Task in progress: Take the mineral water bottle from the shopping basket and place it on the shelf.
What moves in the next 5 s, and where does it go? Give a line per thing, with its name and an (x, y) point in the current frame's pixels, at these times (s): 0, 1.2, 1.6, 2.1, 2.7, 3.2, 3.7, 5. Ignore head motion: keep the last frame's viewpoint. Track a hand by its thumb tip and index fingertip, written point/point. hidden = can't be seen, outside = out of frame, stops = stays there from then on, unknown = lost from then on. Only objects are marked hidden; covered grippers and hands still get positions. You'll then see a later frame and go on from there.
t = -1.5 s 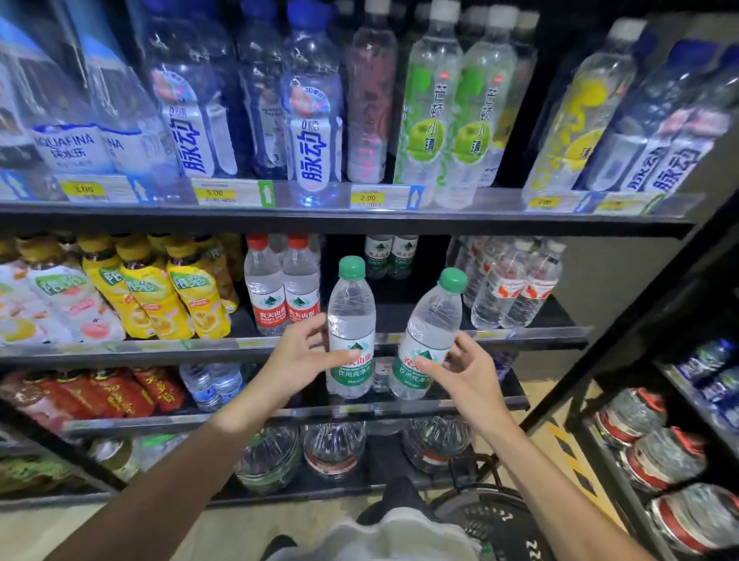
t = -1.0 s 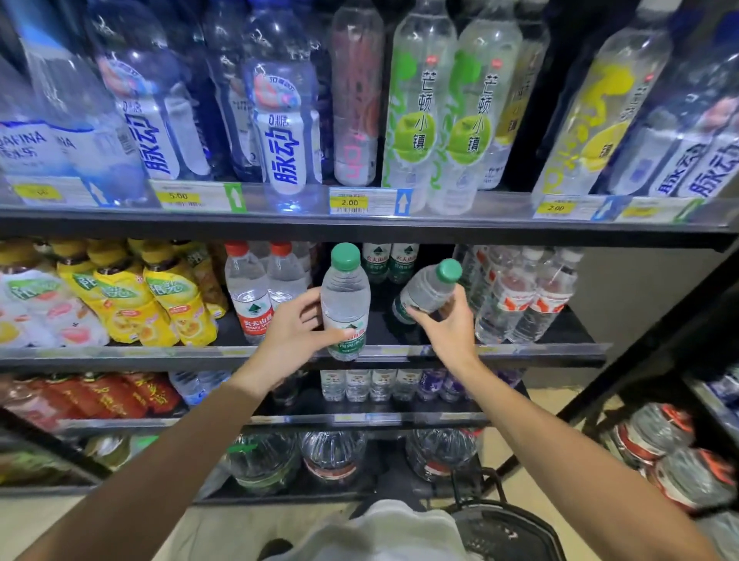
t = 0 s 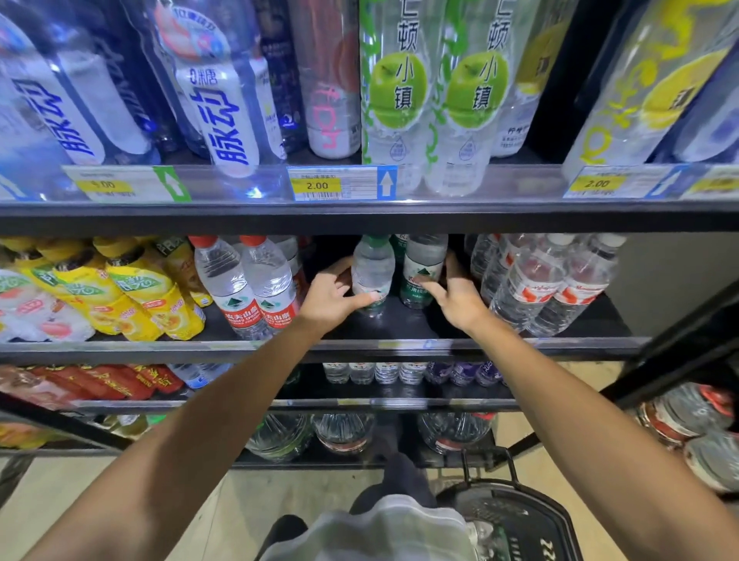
green-capped water bottle: (372, 275) (378, 257) (378, 252) (375, 248) stops
green-capped water bottle: (423, 268) (416, 256) (413, 252) (409, 248) stops
left hand: (375, 302)/(368, 267) (376, 286)/(360, 260) (376, 283)/(364, 248) (378, 278)/(357, 245) (368, 347)/(370, 299) outside/(531, 519) outside outside
right hand: (416, 280)/(435, 247) (406, 272)/(429, 255) (400, 277)/(422, 242) (395, 275)/(423, 241) (420, 360)/(438, 317) outside outside outside

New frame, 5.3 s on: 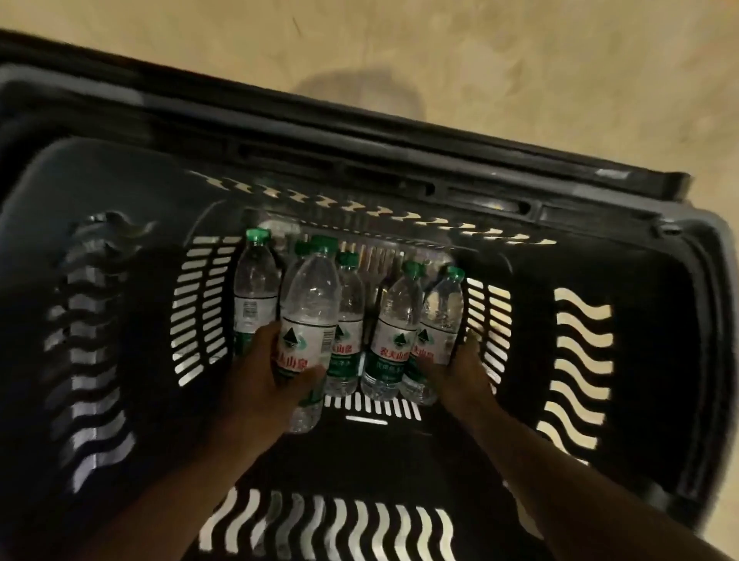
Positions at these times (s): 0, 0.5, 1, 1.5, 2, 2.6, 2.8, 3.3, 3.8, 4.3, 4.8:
green-capped water bottle: (307, 333) (317, 359) hidden hidden hidden hidden hidden hidden hidden hidden hidden
green-capped water bottle: (434, 335) (431, 361) hidden hidden hidden hidden hidden hidden hidden hidden hidden
left hand: (318, 374)/(298, 326) (333, 393)/(306, 343) unknown
right hand: (415, 359)/(455, 332) (411, 375)/(436, 354) unknown

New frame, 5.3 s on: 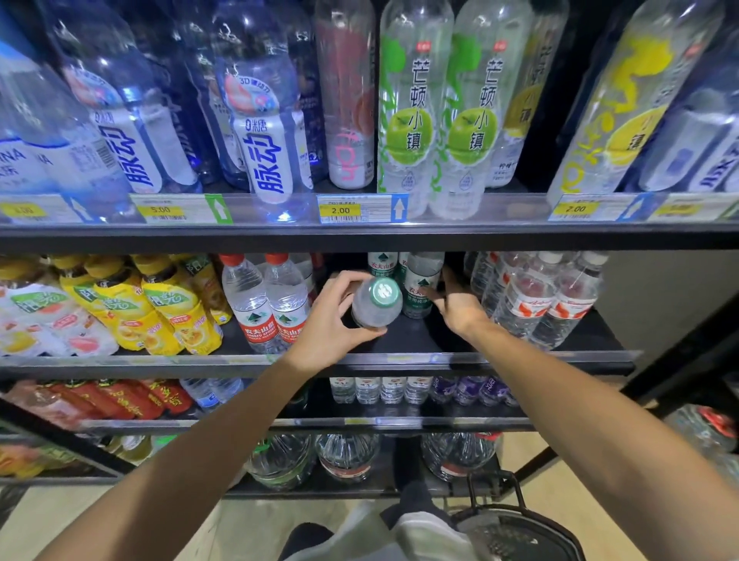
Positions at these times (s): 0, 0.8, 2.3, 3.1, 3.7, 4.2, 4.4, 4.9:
green-capped water bottle: (376, 303) (379, 287) (386, 277) stops
left hand: (386, 331)/(373, 282) (389, 306)/(370, 270) (364, 363)/(365, 316) outside outside outside outside outside
right hand: (423, 291)/(434, 267) (423, 293)/(435, 271) (407, 350)/(422, 312) outside outside outside outside outside

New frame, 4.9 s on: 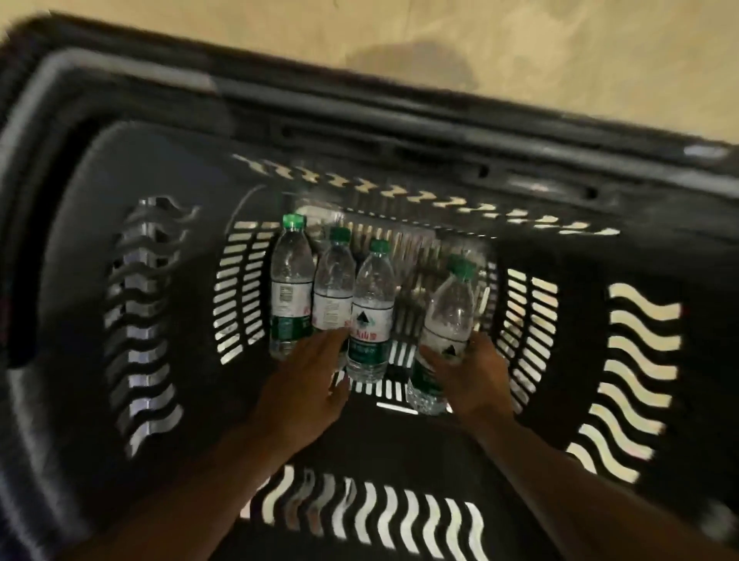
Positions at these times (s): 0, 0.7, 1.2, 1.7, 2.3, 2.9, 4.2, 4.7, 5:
green-capped water bottle: (371, 312) (398, 306) (360, 356) hidden hidden hidden hidden hidden hidden
green-capped water bottle: (443, 338) (468, 342) (444, 408) hidden hidden hidden hidden hidden hidden
left hand: (351, 379)/(350, 320) (417, 338)/(384, 310) (393, 402)/(359, 361) unknown
right hand: (423, 345)/(451, 334) (442, 352)/(484, 333) (418, 444)/(445, 387) unknown

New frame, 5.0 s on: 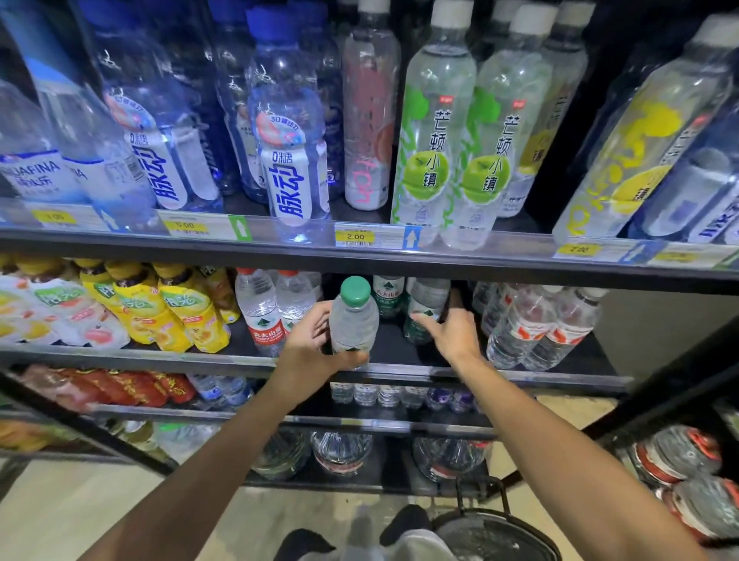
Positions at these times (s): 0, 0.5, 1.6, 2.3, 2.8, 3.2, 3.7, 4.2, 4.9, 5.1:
green-capped water bottle: (353, 318) (374, 314) (388, 310) (387, 306) (390, 298) stops
left hand: (367, 356)/(351, 305) (383, 340)/(369, 299) (390, 340)/(383, 304) (384, 337)/(376, 325) (371, 410)/(381, 362) (433, 527)/(450, 469) outside outside outside outside
right hand: (411, 314)/(438, 307) (418, 330)/(440, 321) (411, 337)/(420, 321) (411, 347)/(435, 307) (441, 433)/(459, 383) outside outside outside outside outside

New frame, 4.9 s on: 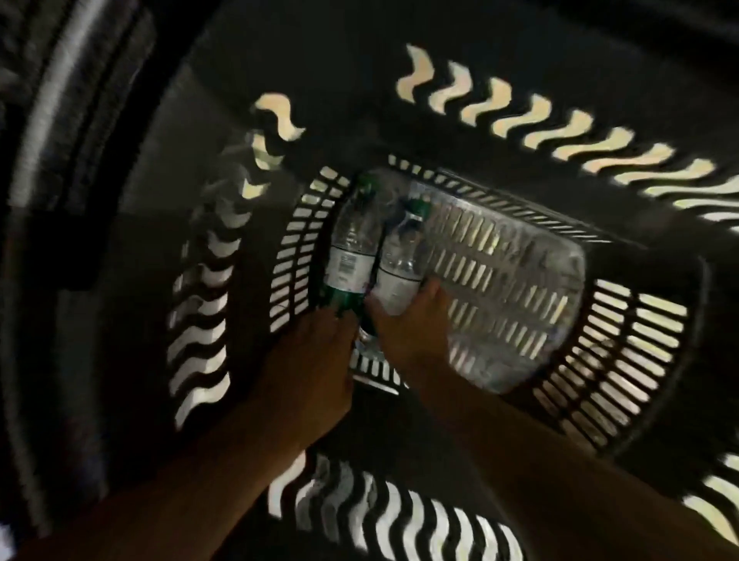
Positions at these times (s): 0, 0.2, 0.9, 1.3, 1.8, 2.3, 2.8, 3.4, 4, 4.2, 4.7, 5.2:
green-capped water bottle: (351, 254) (351, 254) (356, 261) (382, 353) hidden hidden hidden hidden hidden hidden hidden hidden
green-capped water bottle: (398, 275) (400, 280) (489, 327) (596, 450) hidden hidden hidden hidden hidden hidden hidden hidden
left hand: (352, 364)/(362, 303) (357, 356)/(351, 282) (380, 298)/(344, 255) (431, 454)/(383, 342) unknown
right hand: (368, 295)/(423, 273) (373, 296)/(417, 273) (460, 350)/(489, 310) (523, 506)/(567, 373) unknown

